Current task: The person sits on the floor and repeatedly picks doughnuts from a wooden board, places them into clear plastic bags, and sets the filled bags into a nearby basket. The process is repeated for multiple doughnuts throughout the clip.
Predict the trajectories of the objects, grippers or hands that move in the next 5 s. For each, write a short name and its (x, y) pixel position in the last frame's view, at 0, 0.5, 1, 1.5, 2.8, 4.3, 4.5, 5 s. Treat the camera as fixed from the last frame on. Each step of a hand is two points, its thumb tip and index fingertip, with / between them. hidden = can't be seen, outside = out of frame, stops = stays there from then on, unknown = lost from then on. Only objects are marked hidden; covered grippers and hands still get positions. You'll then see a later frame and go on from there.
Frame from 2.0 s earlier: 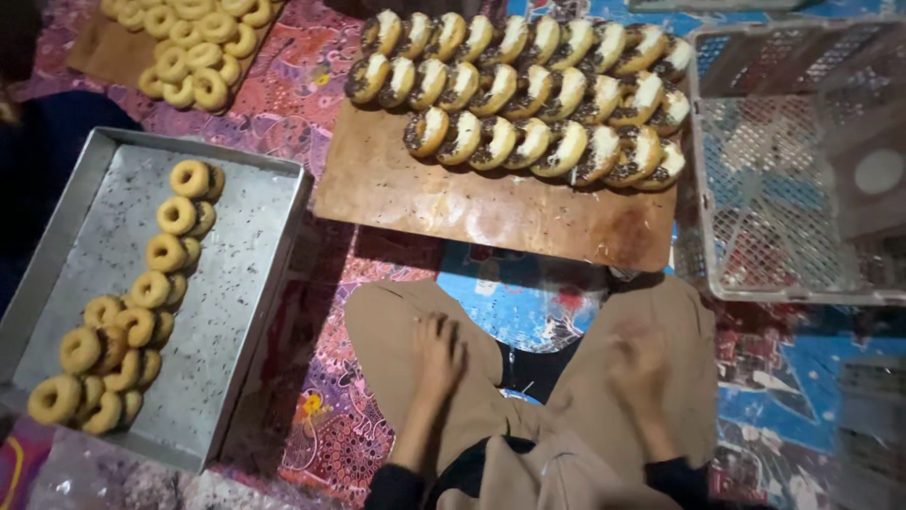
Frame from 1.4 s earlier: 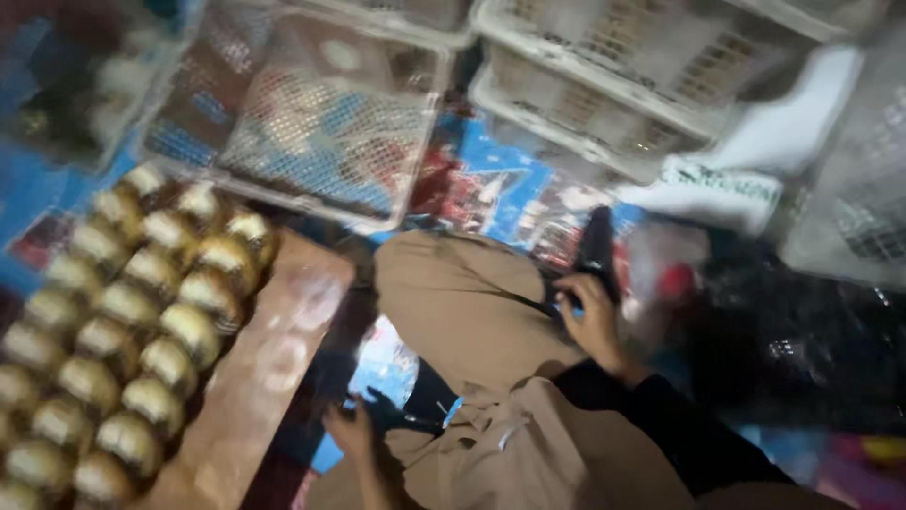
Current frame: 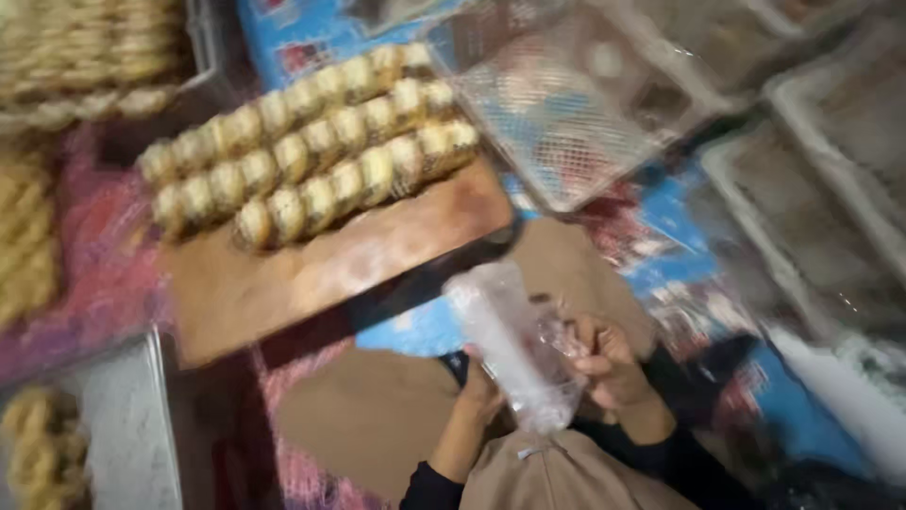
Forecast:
clear plastic packet of bags: (512, 347) (418, 428) (401, 409) (393, 374) (402, 369) (356, 376) (357, 373) (348, 378)
left hand: (495, 339)/(519, 315) (423, 400)/(434, 365) (431, 377)/(436, 346) (417, 356)/(429, 326) (425, 349)/(433, 322) (348, 375)/(375, 332) (339, 379)/(361, 341) (339, 394)/(354, 353)
right hand: (580, 367)/(594, 358) (424, 447)/(424, 416) (413, 408)/(391, 396) (385, 380)/(383, 355) (398, 369)/(397, 349) (360, 377)/(367, 363) (366, 371)/(373, 357) (369, 363)/(369, 348)

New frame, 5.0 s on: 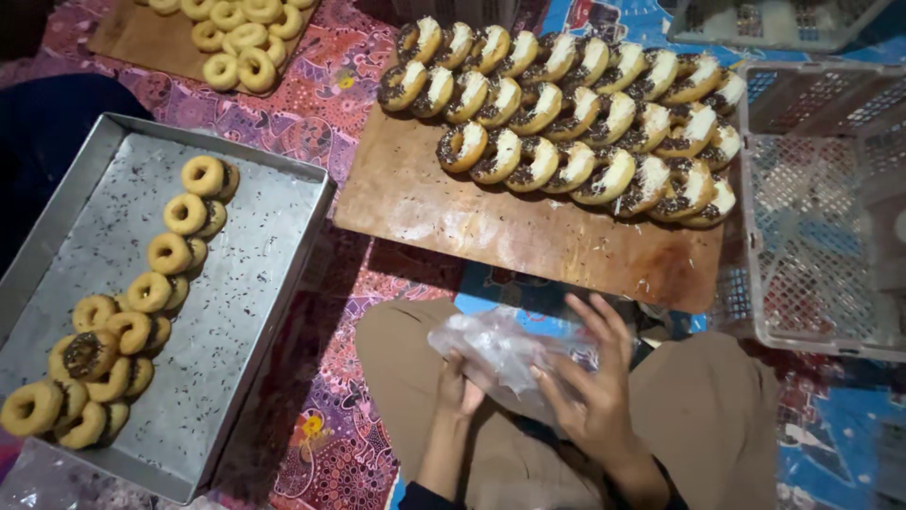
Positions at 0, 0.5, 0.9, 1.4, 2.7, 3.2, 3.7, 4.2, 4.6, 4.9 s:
wooden board: (535, 205) (535, 205) (535, 205) (535, 205) (535, 205) (535, 205) (554, 204) (550, 216) (561, 215) (561, 215)
clear plastic packet of bags: (498, 361) (502, 357) (431, 318) (374, 248) stops
stack of clear bags with red logo: hidden (575, 350) (680, 289) (675, 324) (561, 406) (585, 326) (586, 328) (586, 328) (586, 340) (588, 341)
left hand: (453, 351)/(480, 319) (449, 348)/(469, 335) (392, 326)/(404, 307) (342, 247)/(343, 252) (543, 366)/(548, 355) (516, 276)/(504, 266) (443, 250)/(433, 239) (465, 290)/(451, 279) (584, 356)/(565, 326) (555, 346)/(528, 320)
right hand: (539, 371)/(550, 359) (601, 350)/(607, 340) (745, 308)/(751, 299) (732, 338)/(734, 337) (566, 392)/(583, 361) (638, 321)/(630, 317) (665, 278)/(677, 271) (684, 279)/(683, 267) (578, 305)/(581, 289) (588, 329)/(590, 325)

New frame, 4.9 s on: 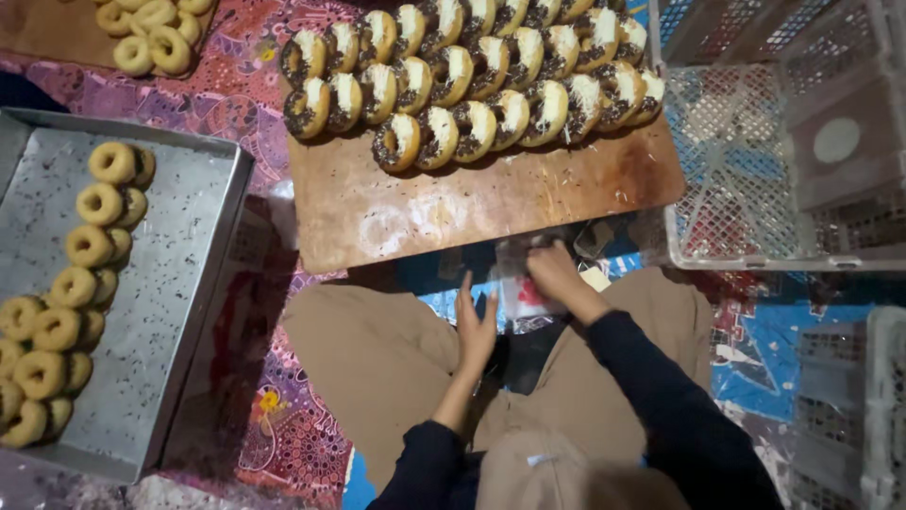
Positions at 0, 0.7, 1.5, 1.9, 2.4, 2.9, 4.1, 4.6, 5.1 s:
chocolate and cheese doughnut: (396, 143) (396, 143) (468, 261) (465, 267) (548, 380) (541, 311) (479, 345) (414, 320) (465, 274)
clear bag with red logo: (521, 269) (377, 252) (443, 255) (463, 265) (553, 370) (541, 320) (478, 351) (415, 327) (464, 276)
left hand: (499, 297)/(472, 276) (351, 238)/(360, 229) (384, 260)/(413, 219) (469, 282)/(476, 234) (543, 332)/(537, 309) (540, 343)/(528, 343) (452, 342)/(450, 332) (384, 328)/(382, 337) (443, 282)/(436, 282)
right hand: (530, 277)/(533, 274) (422, 285)/(406, 244) (460, 305)/(499, 222) (507, 308)/(531, 255) (579, 328)/(574, 274) (556, 347)/(549, 322) (641, 303)/(658, 272) (444, 321)/(455, 324) (539, 265)/(539, 253)

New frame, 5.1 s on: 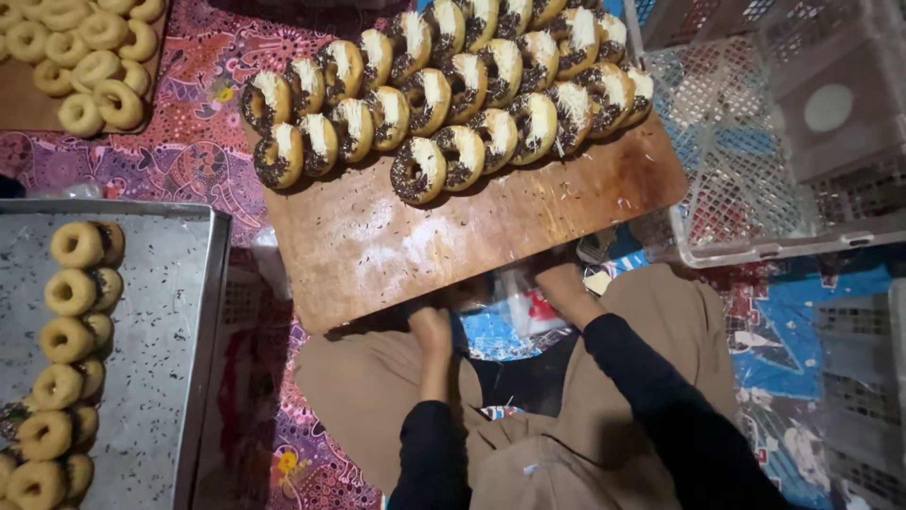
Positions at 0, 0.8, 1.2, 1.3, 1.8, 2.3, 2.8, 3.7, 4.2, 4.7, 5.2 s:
chocolate and cheese doughnut: (418, 170) (418, 170) (433, 226) (449, 279) (447, 283) (581, 414) (539, 385) (409, 369) (433, 350) (460, 297) (460, 297)
clear bag with red logo: hidden (373, 289) (352, 265) (370, 266) (440, 287) (588, 416) (551, 406) (414, 377) (432, 354) (461, 300) (461, 300)
clear bag with red logo: hidden hidden hidden hidden hidden hidden hidden hidden hidden (526, 296) (473, 266)
left hand: (444, 307)/(436, 307) (345, 278)/(359, 267) (305, 281)/(329, 262) (331, 280)/(349, 259) (445, 300)/(443, 253) (533, 361)/(526, 344) (525, 408)/(520, 394) (362, 355)/(364, 354) (405, 359)/(402, 370) (533, 315)/(520, 304) (439, 318)/(419, 262)
right hand: (539, 275)/(537, 262) (439, 297)/(429, 237) (418, 269)/(435, 167) (425, 311)/(460, 210) (482, 335)/(508, 260) (586, 363)/(560, 316) (621, 337)/(623, 303) (427, 331)/(431, 337) (511, 323)/(516, 326) (550, 325)/(540, 318) (465, 327)/(454, 287)

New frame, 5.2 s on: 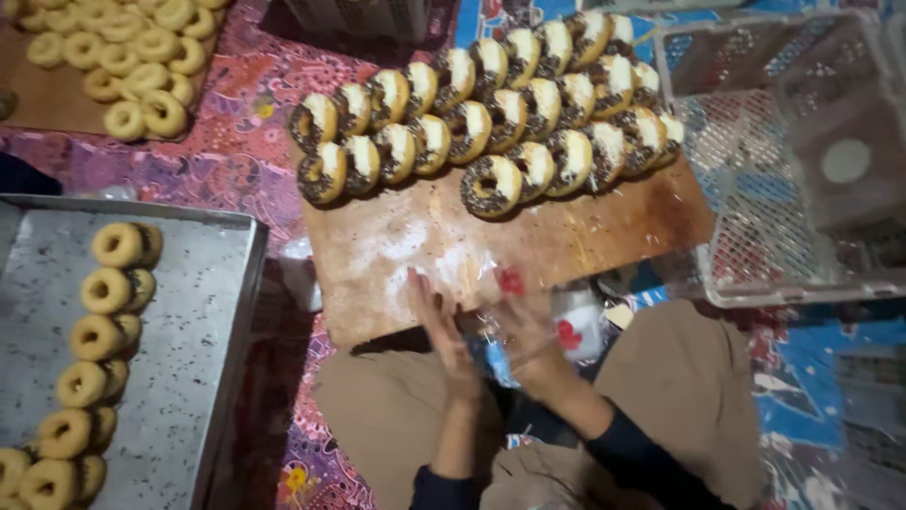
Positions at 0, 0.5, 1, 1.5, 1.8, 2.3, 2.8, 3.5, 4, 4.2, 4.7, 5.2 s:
chocolate and cheese doughnut: (491, 186) (484, 205) (514, 302) (521, 340) (577, 335) (579, 350) (514, 317) (641, 428) (600, 443) (538, 408) (441, 407) (486, 325)
clear bag with red logo: (503, 290) (370, 261) (436, 297) (474, 314) (466, 311) (484, 316) (514, 317) (650, 443) (610, 463) (541, 420) (443, 411) (486, 328)
left hand: (472, 337)/(454, 282) (340, 265)/(356, 260) (414, 294)/(419, 280) (448, 312)/(440, 296) (428, 316)/(438, 299) (460, 324)/(455, 289) (509, 320)/(516, 276) (585, 400)/(579, 386) (556, 433)/(557, 428) (499, 346)/(494, 343) (415, 418)/(413, 429) (487, 343)/(469, 333)
right hand: (491, 350)/(483, 309) (492, 238)/(499, 181) (511, 339)/(543, 289) (515, 386)/(552, 287) (565, 365)/(613, 288) (555, 376)/(607, 302) (533, 358)/(585, 285) (644, 382)/(626, 338) (655, 427)/(645, 371) (591, 414)/(574, 351) (497, 380)/(511, 384) (561, 322)/(566, 317)

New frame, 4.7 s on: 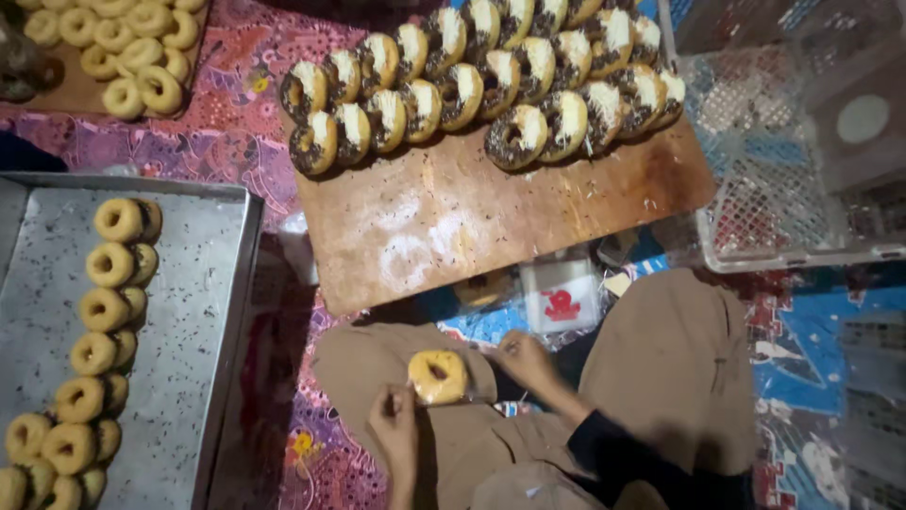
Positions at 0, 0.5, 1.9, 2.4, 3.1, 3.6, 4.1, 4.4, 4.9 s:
chocolate and cheese doughnut: (437, 377) (479, 296) hidden hidden (479, 302) (479, 302) (479, 302) hidden hidden
chocolate and cheese doughnut: (515, 137) (515, 137) (493, 287) (455, 281) (571, 366) (558, 411) (439, 393) (463, 314) (502, 310)
clear bag with red logo: (439, 381) (479, 298) hidden hidden (479, 306) (479, 306) (479, 306) hidden hidden
clear bag with red logo: hidden hidden (442, 269) (448, 283) (572, 389) (563, 429) (441, 398) (463, 320) (502, 313)
left hand: (412, 387)/(410, 399) (482, 314)/(464, 304) (402, 277)/(427, 247) (469, 304)/(480, 253) (553, 404)/(544, 396) (521, 392)/(520, 389) (412, 405)/(411, 410) (442, 332)/(433, 342) (495, 304)/(493, 296)
right hand: (494, 352)/(508, 356) (558, 294)/(563, 290) (491, 328)/(522, 237) (509, 327)/(536, 248) (590, 394)/(578, 367) (660, 378)/(651, 319) (467, 371)/(472, 376) (480, 324)/(496, 330) (505, 322)/(532, 280)

